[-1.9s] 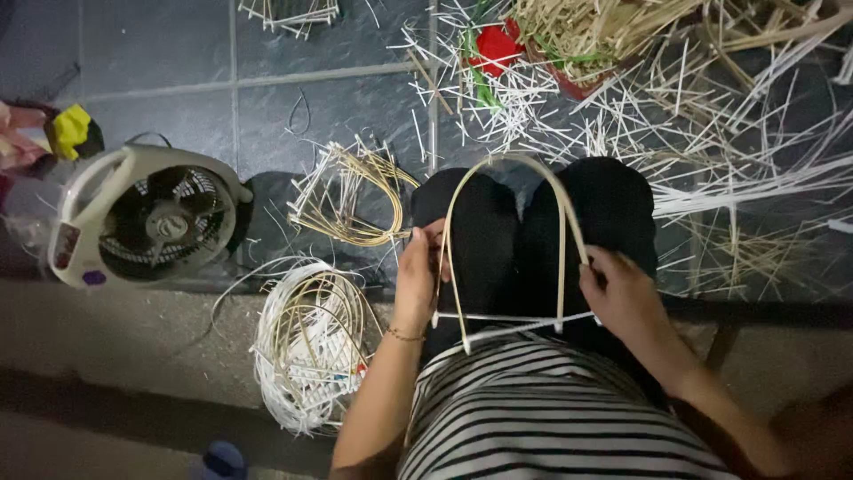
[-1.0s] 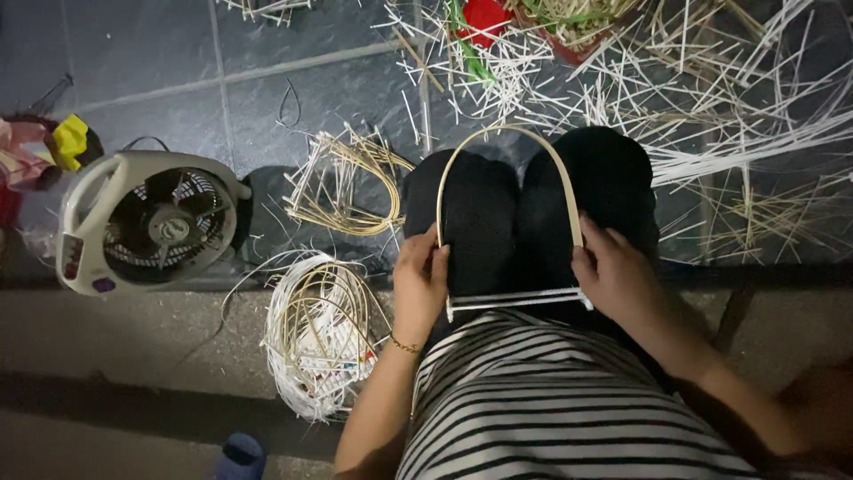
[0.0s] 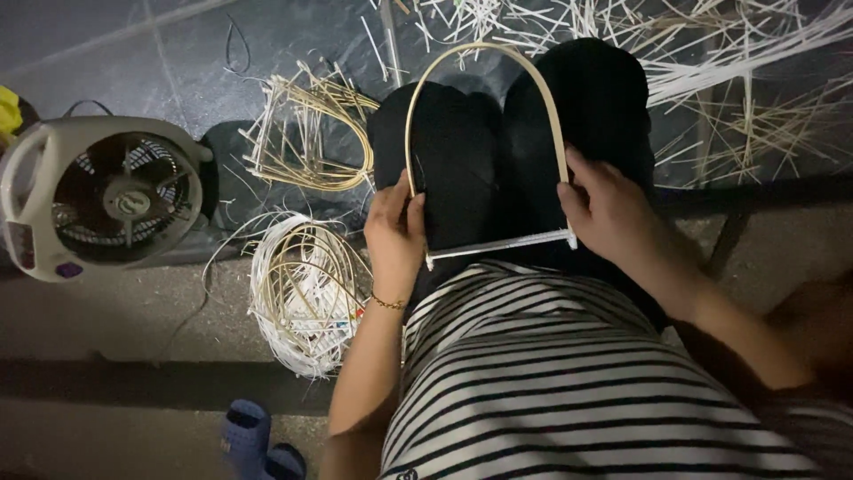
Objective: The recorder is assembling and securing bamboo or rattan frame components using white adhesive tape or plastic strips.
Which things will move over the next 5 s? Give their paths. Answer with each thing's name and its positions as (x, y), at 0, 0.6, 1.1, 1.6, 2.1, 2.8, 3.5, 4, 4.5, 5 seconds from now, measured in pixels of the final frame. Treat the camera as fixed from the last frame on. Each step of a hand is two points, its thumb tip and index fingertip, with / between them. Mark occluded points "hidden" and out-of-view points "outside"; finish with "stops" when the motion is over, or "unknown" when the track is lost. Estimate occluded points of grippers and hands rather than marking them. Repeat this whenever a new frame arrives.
bamboo arch frame with white crossbar: (480, 45) (477, 44) (457, 62) (457, 62) (455, 63) (497, 138) (489, 122) (460, 160) hidden hidden
bamboo arch frame with white crossbar: (484, 45) (481, 44) (459, 57) (459, 57) (457, 58) (499, 151) (490, 134) (463, 172) hidden hidden
left hand: (419, 198)/(409, 174) (420, 197)/(407, 173) (412, 209)/(403, 203) (411, 212)/(404, 202) (411, 209)/(403, 195) (422, 164)/(419, 140) (464, 158)/(451, 120) (406, 191)/(392, 169) unknown
right hand: (559, 189)/(564, 142) (557, 190)/(566, 146) (550, 208)/(550, 178) (548, 205)/(549, 176) (547, 206)/(547, 179) (579, 138)/(574, 114) (529, 141)/(540, 99) (771, 36)/(748, 44) (638, 113)/(640, 123) (693, 91)/(693, 103)

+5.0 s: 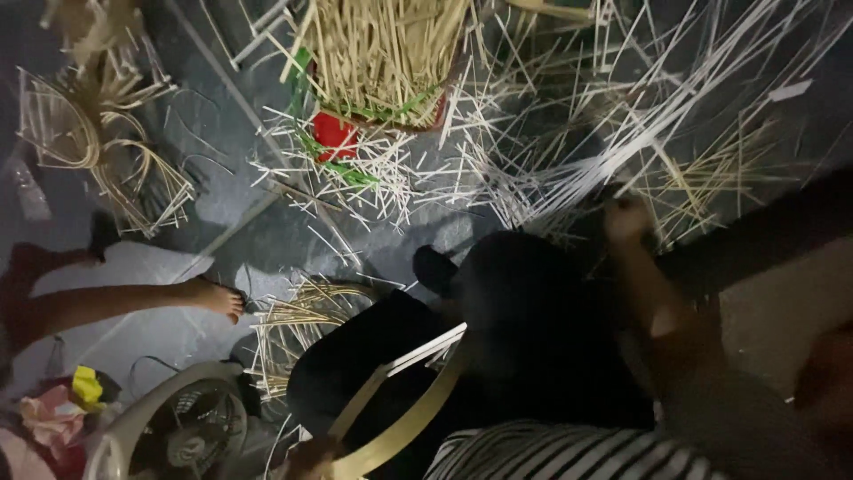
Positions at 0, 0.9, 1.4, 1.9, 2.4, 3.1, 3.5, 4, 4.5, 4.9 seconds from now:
bamboo arch frame with white crossbar: hidden (399, 462) (384, 466) (372, 479) outside outside outside outside outside outside
bamboo arch frame with white crossbar: hidden (404, 473) (389, 476) outside outside outside outside outside outside outside
long white binding strip: (653, 149) (408, 443) outside outside outside (321, 424) (411, 388) outside (351, 475) (355, 470)
right hand: (618, 189)/(625, 196) (472, 438)/(477, 426) outside outside outside (350, 467)/(369, 447) (412, 394)/(420, 380) outside (359, 449)/(387, 428) (360, 440)/(386, 420)

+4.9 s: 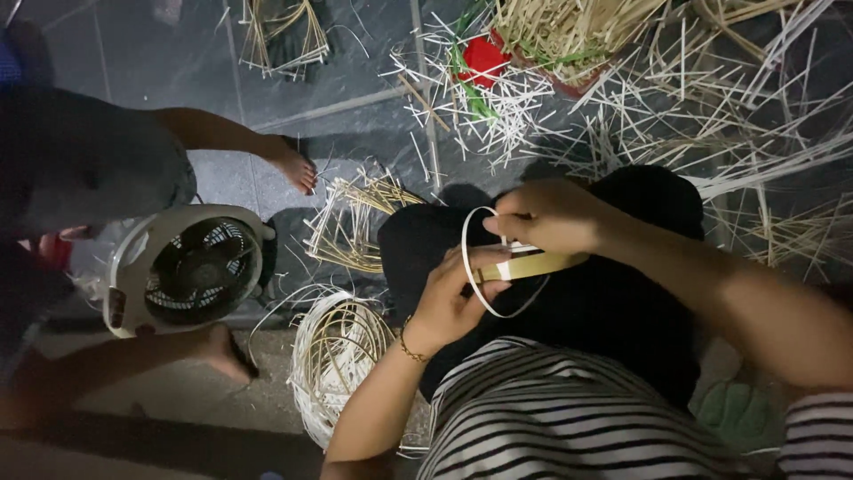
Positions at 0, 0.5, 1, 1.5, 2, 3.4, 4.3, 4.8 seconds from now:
long white binding strip: (468, 260) (505, 227) (523, 226) (568, 259) (549, 195) (516, 270) (550, 174) (539, 331)
right hand: (493, 229)/(510, 231) (519, 187)/(530, 188) (530, 305)/(514, 300) (510, 235)/(523, 233) (566, 195)/(580, 202) (534, 308)/(515, 303) (540, 184)/(552, 188) (531, 319)/(515, 307)

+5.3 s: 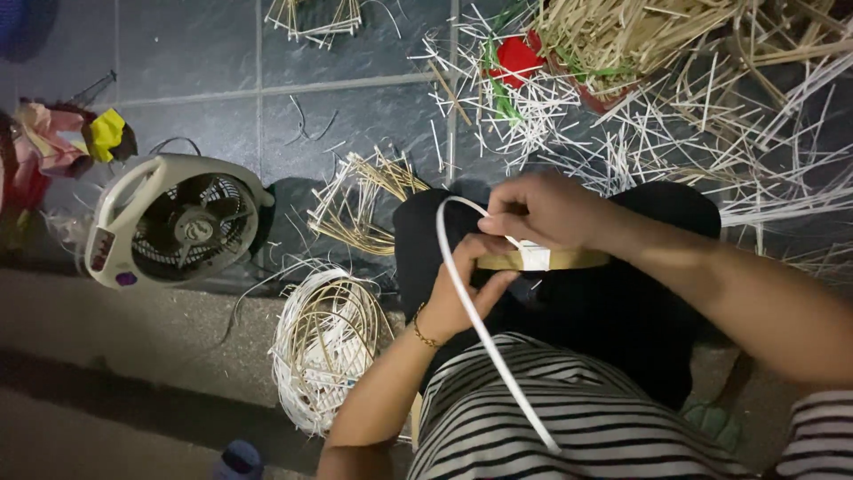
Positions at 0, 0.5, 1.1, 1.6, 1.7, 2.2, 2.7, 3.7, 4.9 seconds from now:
long white binding strip: (472, 313) (539, 254) (544, 254) (623, 288) (566, 249) (579, 156) (550, 316) (564, 267) (550, 239)
left hand: (514, 276)/(498, 252) (518, 271)/(523, 246) (524, 270)/(536, 249) (537, 284)/(541, 255) (548, 290)/(539, 252) (540, 278)/(554, 250) (539, 271)/(551, 252) (553, 280)/(541, 249) (557, 278)/(527, 242)
right hand: (487, 229)/(503, 231) (525, 235)/(530, 229) (529, 299)/(514, 294) (571, 255)/(579, 250) (577, 237)/(583, 233) (556, 237)/(557, 248) (565, 303)/(552, 292) (571, 239)/(550, 219) (538, 254)/(540, 232)

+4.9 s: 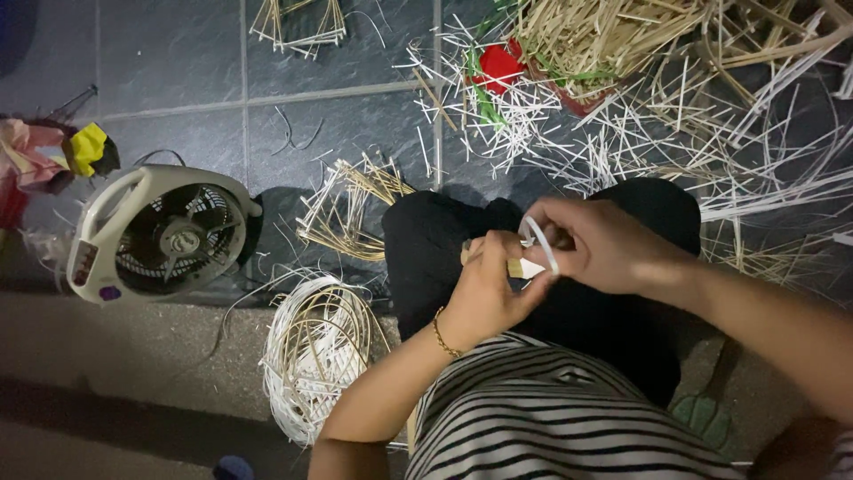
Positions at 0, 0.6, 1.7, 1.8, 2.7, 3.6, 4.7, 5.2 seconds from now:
bamboo arch frame with white crossbar: (526, 265) (524, 257) (514, 240) (517, 243) (541, 262) (547, 244) (461, 185) (518, 216)
bamboo arch frame with white crossbar: (526, 273) (523, 265) (515, 247) (518, 249) (543, 268) (548, 252) (465, 188) (521, 219)
long white binding strip: (541, 240) (533, 217) (509, 219) (512, 223) (556, 362) (718, 313) (456, 101) (541, 214)
left hand: (549, 279)/(519, 244) (539, 268)/(511, 245) (519, 237)/(499, 219) (511, 236)/(498, 217) (533, 254)/(525, 230) (532, 259)/(539, 225) (452, 190)/(457, 182) (512, 216)/(518, 213)
right hand: (530, 255)/(531, 234) (524, 254)/(527, 238) (545, 272)/(544, 256) (540, 290)/(533, 280) (537, 302)/(534, 292) (587, 268)/(580, 248) (561, 242)/(556, 232) (561, 233)/(560, 213)

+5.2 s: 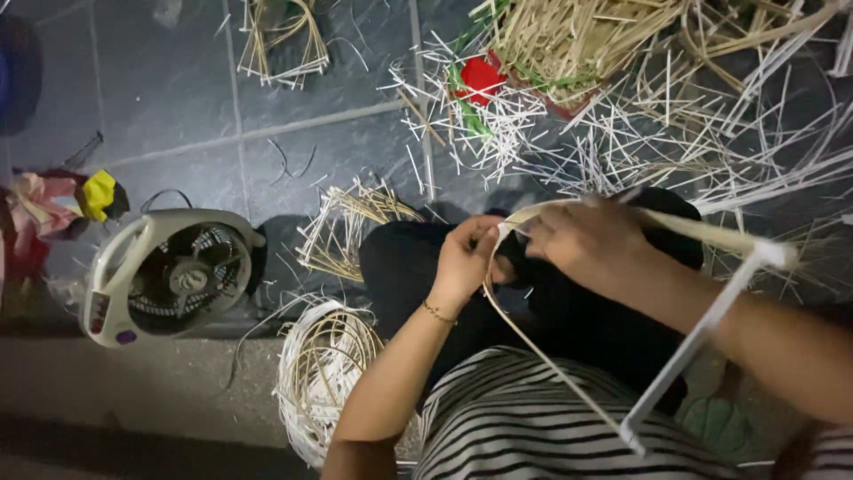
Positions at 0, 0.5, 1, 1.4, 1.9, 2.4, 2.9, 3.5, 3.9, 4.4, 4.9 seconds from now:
bamboo arch frame with white crossbar: (503, 231) (500, 232) (506, 236) (511, 236) (511, 235) (520, 245) (523, 242) (519, 236) (509, 239) (516, 234) (516, 238)
bamboo arch frame with white crossbar: (505, 233) (506, 234) (510, 237) (514, 238) (515, 237) (523, 247) (527, 244) (523, 237) (513, 240) (519, 235) (520, 240)
long white binding strip: (520, 229) (523, 206) (515, 250) (515, 247) (519, 243) (531, 253) (527, 240) (520, 196) (528, 236) (524, 243) (521, 239)
left hand: (496, 232)/(502, 227) (495, 230)/(505, 222) (503, 239)/(508, 228) (506, 240)/(509, 231) (506, 240)/(507, 233) (517, 242)/(518, 239) (518, 240)/(521, 237) (516, 232)/(514, 231) (503, 226)/(519, 226) (510, 229)/(526, 228) (510, 231)/(526, 231)
right hand: (541, 247)/(539, 227) (555, 237)/(539, 236) (520, 266)/(527, 257) (522, 261)/(519, 252) (528, 231)/(519, 214) (533, 227)/(537, 230) (538, 212)/(520, 207) (537, 162)/(537, 164) (531, 250)/(524, 241) (524, 261)/(527, 250) (532, 244)/(528, 234)

